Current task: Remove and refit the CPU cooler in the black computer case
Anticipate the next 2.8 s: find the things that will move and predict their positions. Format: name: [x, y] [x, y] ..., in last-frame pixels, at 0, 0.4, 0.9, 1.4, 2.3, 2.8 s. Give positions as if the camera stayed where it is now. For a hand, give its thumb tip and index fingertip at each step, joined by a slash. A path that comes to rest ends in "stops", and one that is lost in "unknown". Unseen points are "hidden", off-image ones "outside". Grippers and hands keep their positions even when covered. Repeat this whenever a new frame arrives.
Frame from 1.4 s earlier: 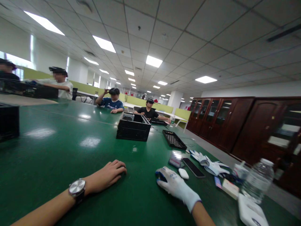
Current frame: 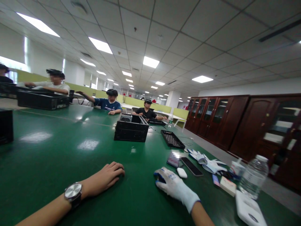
left hand: [118, 177]/[125, 177] [117, 177]/[125, 177] [117, 177]/[125, 177] [117, 177]/[125, 177] [133, 122]/[130, 122] [131, 123]/[126, 122]
right hand: [158, 184]/[156, 173] [158, 183]/[156, 172] [158, 183]/[156, 174] [154, 182]/[154, 172] [148, 179]/[150, 174] [145, 178]/[149, 173]

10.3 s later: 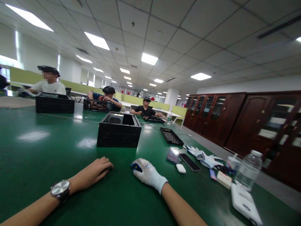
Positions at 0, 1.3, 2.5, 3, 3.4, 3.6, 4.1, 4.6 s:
right hand: [134, 172]/[133, 164] [134, 173]/[132, 166] [133, 174]/[131, 166] [133, 174]/[131, 166] [133, 174]/[131, 166] [133, 174]/[131, 167] [131, 177]/[130, 169] [131, 177]/[130, 169]

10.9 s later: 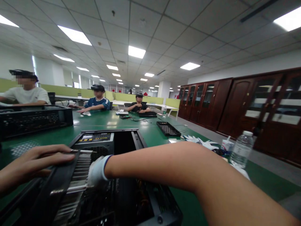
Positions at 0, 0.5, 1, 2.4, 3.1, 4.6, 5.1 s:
black open computer case: [111, 182] [111, 182] [111, 182] [100, 176] [112, 129] stops
CPU cooler with black fan and metal fins: hidden [87, 171] [95, 175] [115, 163] hidden hidden hidden

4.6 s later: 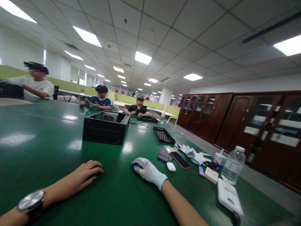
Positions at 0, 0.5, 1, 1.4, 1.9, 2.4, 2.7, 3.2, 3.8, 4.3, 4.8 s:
right hand: [135, 168]/[132, 164] [134, 170]/[132, 163] [134, 169]/[132, 165] [134, 170]/[131, 165] [133, 171]/[131, 166] [132, 172]/[130, 166] [132, 173]/[130, 167] [131, 174]/[130, 167] [129, 176]/[128, 169] [127, 179]/[126, 171] [128, 179]/[127, 172]

